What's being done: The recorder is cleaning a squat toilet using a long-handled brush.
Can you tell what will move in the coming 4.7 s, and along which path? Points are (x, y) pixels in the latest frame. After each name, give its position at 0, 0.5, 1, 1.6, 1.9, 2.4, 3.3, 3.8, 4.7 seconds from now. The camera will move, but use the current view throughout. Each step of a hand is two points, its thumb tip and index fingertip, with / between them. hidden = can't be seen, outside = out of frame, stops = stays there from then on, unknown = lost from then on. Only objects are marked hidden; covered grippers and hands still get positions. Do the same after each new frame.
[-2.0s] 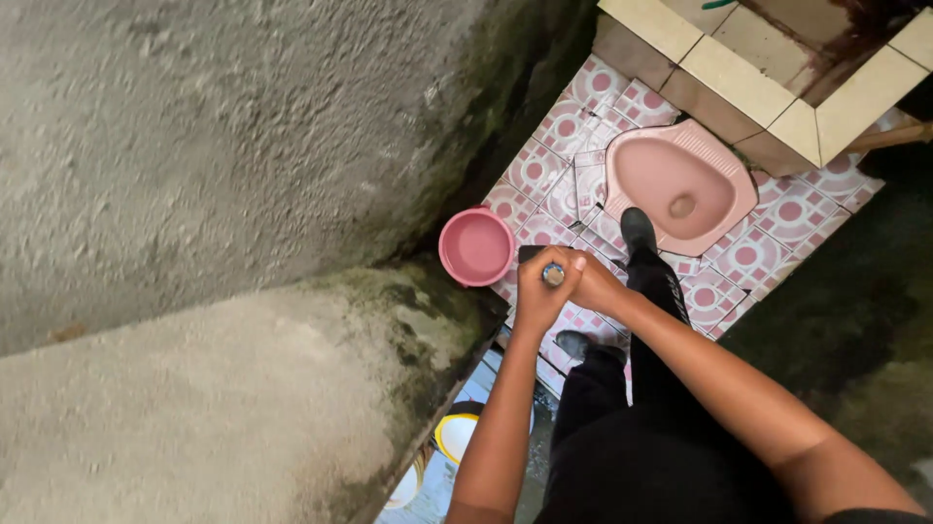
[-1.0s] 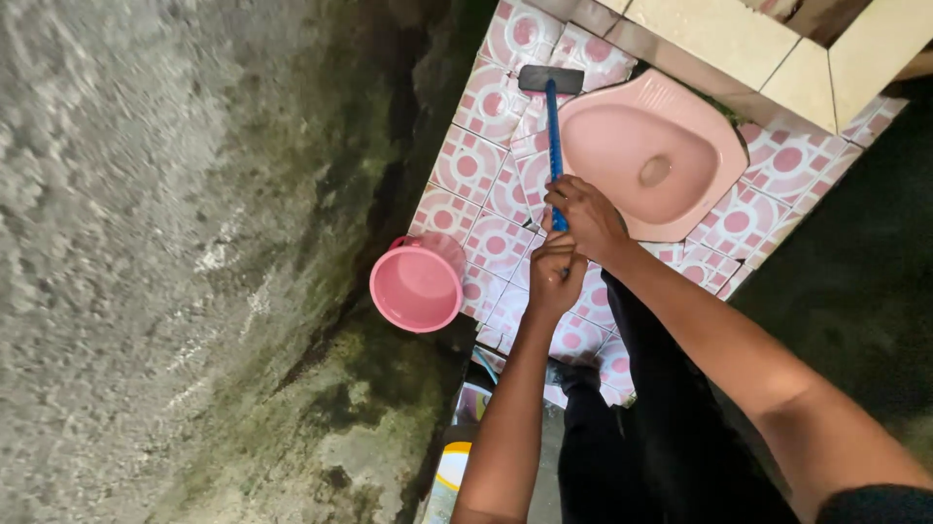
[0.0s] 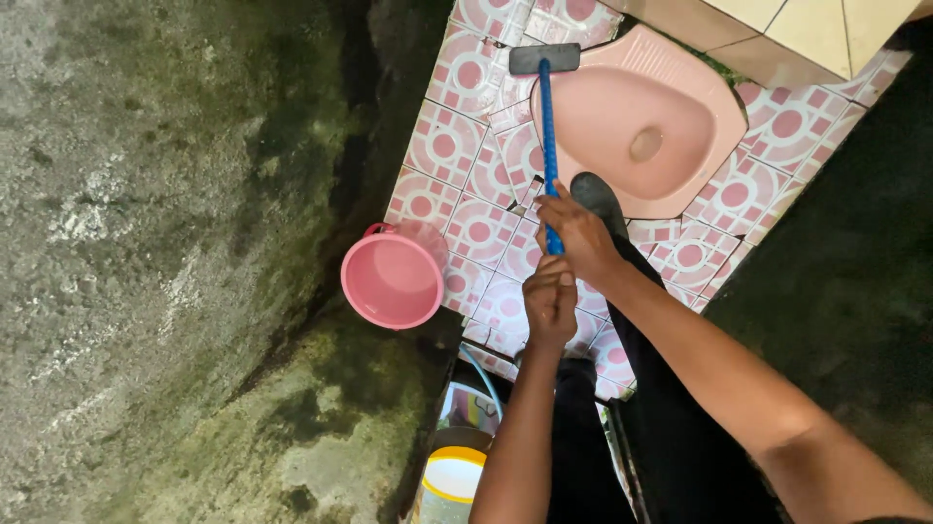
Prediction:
long blue-handled scrub brush: (548, 138) (523, 140) (523, 117) (520, 110) (521, 153) (520, 157) (527, 160) (533, 114) (500, 188)
left hand: (568, 272)/(565, 299) (554, 253)/(559, 283) (550, 215)/(551, 246) (558, 205)/(554, 236) (580, 259)/(575, 289) (544, 254)/(544, 282) (555, 260)/(551, 288) (554, 210)/(555, 238) (527, 256)/(531, 286)
right hand: (549, 234)/(543, 218) (537, 223)/(534, 214) (523, 182)/(526, 180) (523, 167)/(527, 167) (534, 217)/(535, 213) (523, 226)/(523, 218) (529, 226)/(529, 216) (531, 178)/(532, 172) (503, 226)/(505, 217)

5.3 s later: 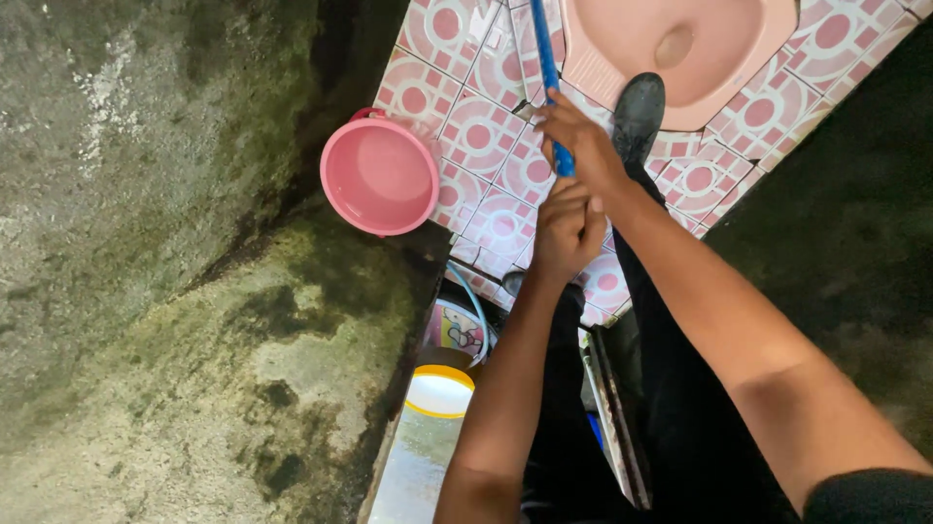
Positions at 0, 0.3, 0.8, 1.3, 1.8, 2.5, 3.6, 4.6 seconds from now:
long blue-handled scrub brush: (548, 65) (560, 33) outside outside (616, 13) (690, 40) (714, 26) (518, 81)
left hand: (598, 199)/(584, 229) (599, 140)/(587, 175) (626, 111)/(612, 151) (676, 140)/(652, 175) (650, 148)/(623, 183) (716, 159)/(678, 177) (741, 151)/(702, 177) (601, 197)/(595, 231)
right hand: (548, 151)/(542, 140) (543, 86)/(544, 88) (570, 56)/(570, 54) (586, 81)/(583, 77) (576, 81)/(581, 79) (644, 89)/(643, 90) (669, 81)/(666, 81) (534, 151)/(541, 150)

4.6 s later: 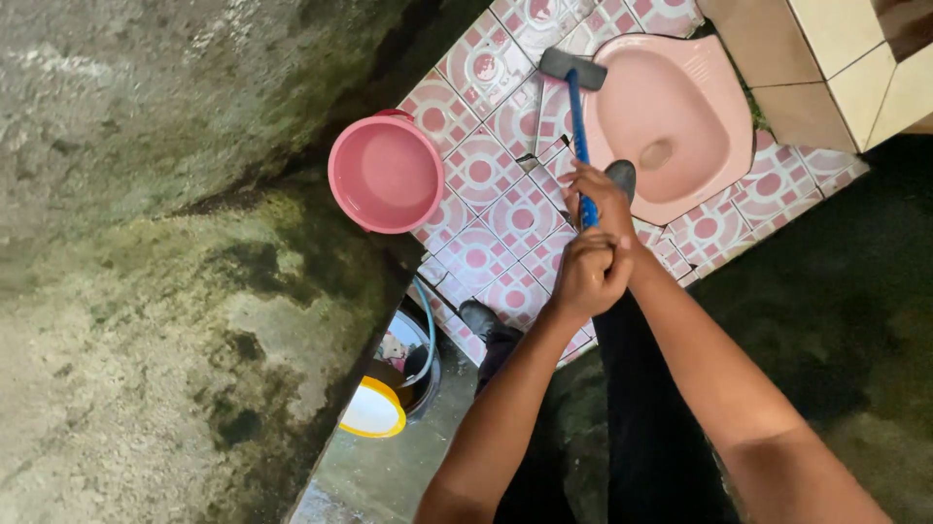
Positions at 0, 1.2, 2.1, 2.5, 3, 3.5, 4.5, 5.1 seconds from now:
long blue-handled scrub brush: (579, 131) (585, 214) (661, 59) (644, 115) (618, 197) (633, 148) (614, 211) (624, 159)
left hand: (626, 241)/(610, 268) (598, 324)/(581, 346) (668, 163)/(642, 196) (640, 219)/(617, 248) (628, 303)/(607, 326) (644, 257)/(619, 277) (657, 291)/(626, 308) (650, 262)/(625, 278)
right hand: (564, 192)/(571, 193) (559, 284)/(568, 272) (607, 140)/(620, 137) (579, 182)/(596, 193) (570, 254)/(585, 264) (582, 226)/(596, 221) (598, 291)/(599, 272) (617, 246)/(601, 220)

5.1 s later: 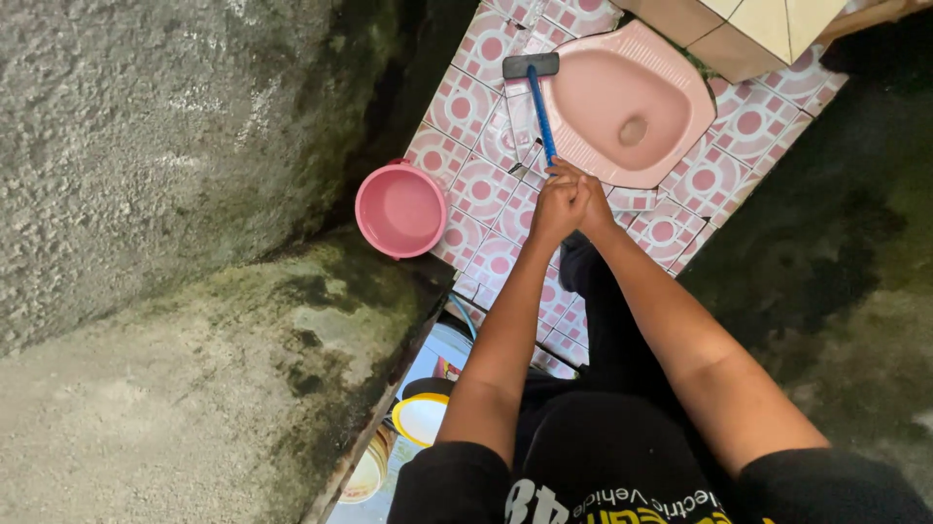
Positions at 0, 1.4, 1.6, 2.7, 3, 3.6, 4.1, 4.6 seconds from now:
long blue-handled scrub brush: (541, 112) (544, 157) (539, 116) (563, 67) (602, 69) outside outside (801, 60)
left hand: (586, 180)/(576, 201) (581, 221)/(571, 242) (573, 191)/(562, 210) (549, 96)/(545, 122) outside/(525, 42) outside outside outside
right hand: (563, 179)/(547, 165) (549, 233)/(546, 219) (544, 200)/(539, 189) (555, 119)/(555, 89) (831, 25)/outside outside outside outside

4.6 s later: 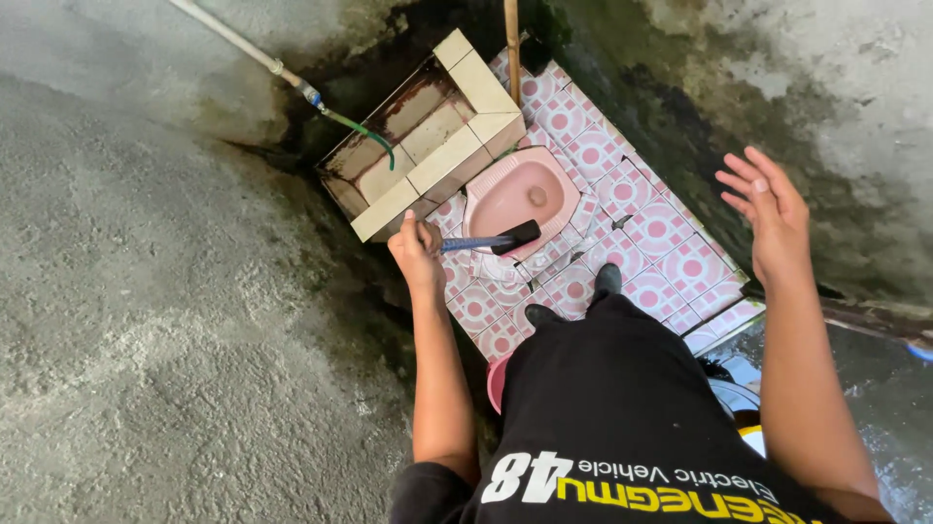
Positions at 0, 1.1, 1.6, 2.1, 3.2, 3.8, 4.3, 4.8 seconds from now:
long blue-handled scrub brush: (484, 242) (498, 203) (442, 205) (447, 229) (493, 247) (509, 202) (525, 129) (525, 122)
left hand: (406, 214)/(422, 251) (438, 155)/(444, 199) (404, 167)/(399, 204) (426, 169)/(411, 203) (493, 214)/(475, 242) (522, 204)/(503, 223) (520, 172)/(504, 182) (517, 173)/(502, 182)
right hand: (758, 179)/(751, 151) (742, 170)/(741, 139) (642, 267)/(657, 240) (642, 330)/(660, 306) (565, 276)/(575, 251) (498, 228)/(498, 210) (505, 167)/(511, 158) (507, 165)/(511, 158)

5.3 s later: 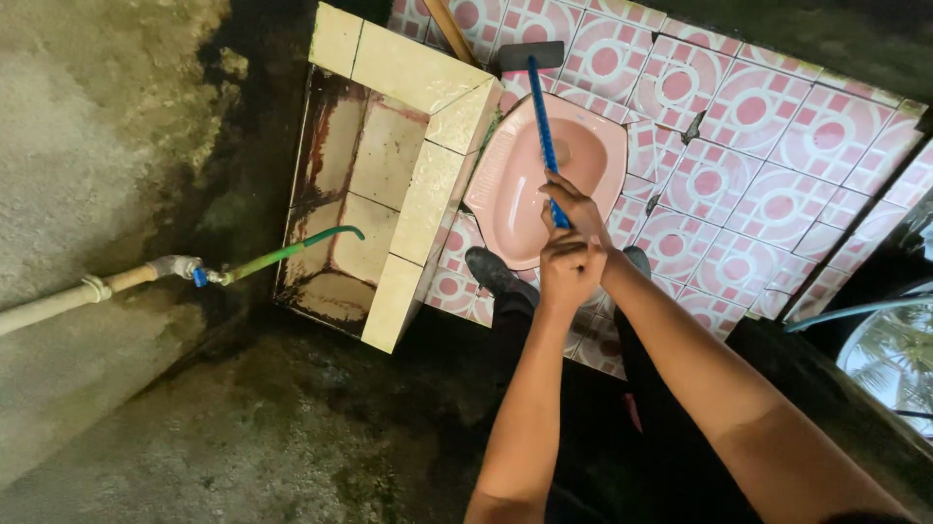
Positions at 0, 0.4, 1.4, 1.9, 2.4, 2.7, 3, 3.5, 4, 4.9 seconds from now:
long blue-handled scrub brush: (544, 128) (553, 150) (618, 176) (648, 173) (631, 162) (601, 167) (562, 156) (524, 147) (522, 160) (555, 165)
left hand: (596, 237)/(588, 264) (600, 265)/(593, 293) (682, 276)/(669, 304) (711, 266)/(693, 295) (683, 251)/(668, 281) (654, 263)/(646, 293) (627, 238)/(618, 272) (568, 233)/(564, 263) (576, 249)/(567, 276) (619, 254)/(609, 286)
right hand: (547, 205)/(544, 188) (556, 231)/(550, 213) (614, 245)/(613, 236) (632, 236)/(636, 231) (615, 227)/(616, 221) (596, 236)/(596, 230) (567, 220)/(567, 214) (532, 214)/(530, 210) (536, 223)/(529, 218) (563, 235)/(562, 231)

